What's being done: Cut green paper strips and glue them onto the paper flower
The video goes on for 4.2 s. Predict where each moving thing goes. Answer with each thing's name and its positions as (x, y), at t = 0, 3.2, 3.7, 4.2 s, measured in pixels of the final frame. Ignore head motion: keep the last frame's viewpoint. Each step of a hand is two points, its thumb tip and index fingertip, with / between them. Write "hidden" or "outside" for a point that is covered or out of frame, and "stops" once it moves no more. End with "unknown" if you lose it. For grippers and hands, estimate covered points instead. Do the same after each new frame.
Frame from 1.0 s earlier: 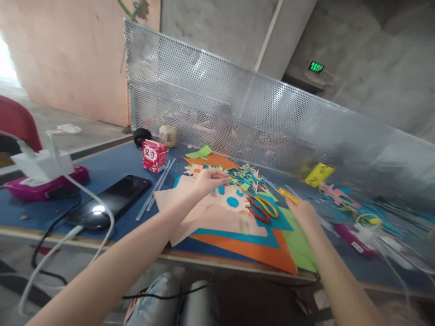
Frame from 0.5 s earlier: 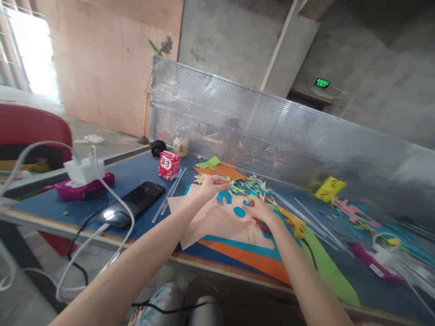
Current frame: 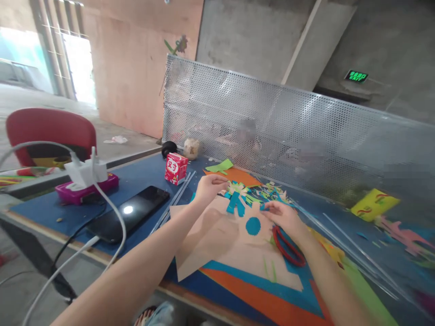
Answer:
peach paper flower with blue center: (253, 225) hidden hidden (256, 200)

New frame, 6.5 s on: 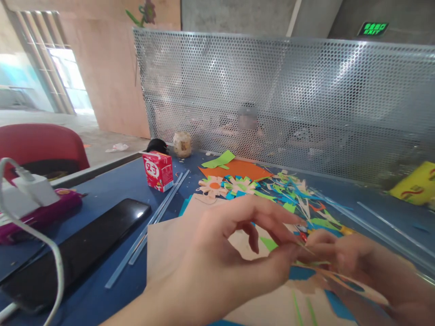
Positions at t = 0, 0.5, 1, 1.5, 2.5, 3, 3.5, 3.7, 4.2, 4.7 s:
peach paper flower with blue center: (302, 272) (297, 271) (296, 269) (294, 264) (283, 260) (282, 258) (279, 267) (277, 270) (276, 276) (275, 249)
short green paper strip: (304, 246) (299, 236) (299, 237) (292, 231) hidden hidden (273, 225) (271, 226) (268, 227) hidden
left hand: (288, 250)/(296, 235) (294, 239)/(289, 236) (296, 239)/(289, 232) (296, 237)/(280, 215) (284, 231)/(267, 217) (283, 233)/(267, 218) (270, 217)/(259, 199) (268, 216)/(259, 204) (269, 218)/(259, 208) (219, 181)/(211, 174)

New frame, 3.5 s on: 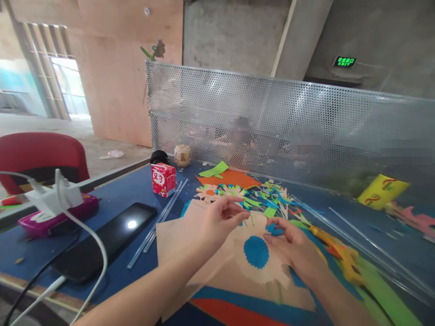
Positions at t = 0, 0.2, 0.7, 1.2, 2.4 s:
peach paper flower with blue center: (256, 251) (256, 254) (253, 256) (256, 240) (255, 235)
left hand: (250, 214)/(244, 202) (249, 214)/(243, 206) (249, 215)/(244, 208) (214, 189)/(208, 184) (254, 221)/(250, 226)

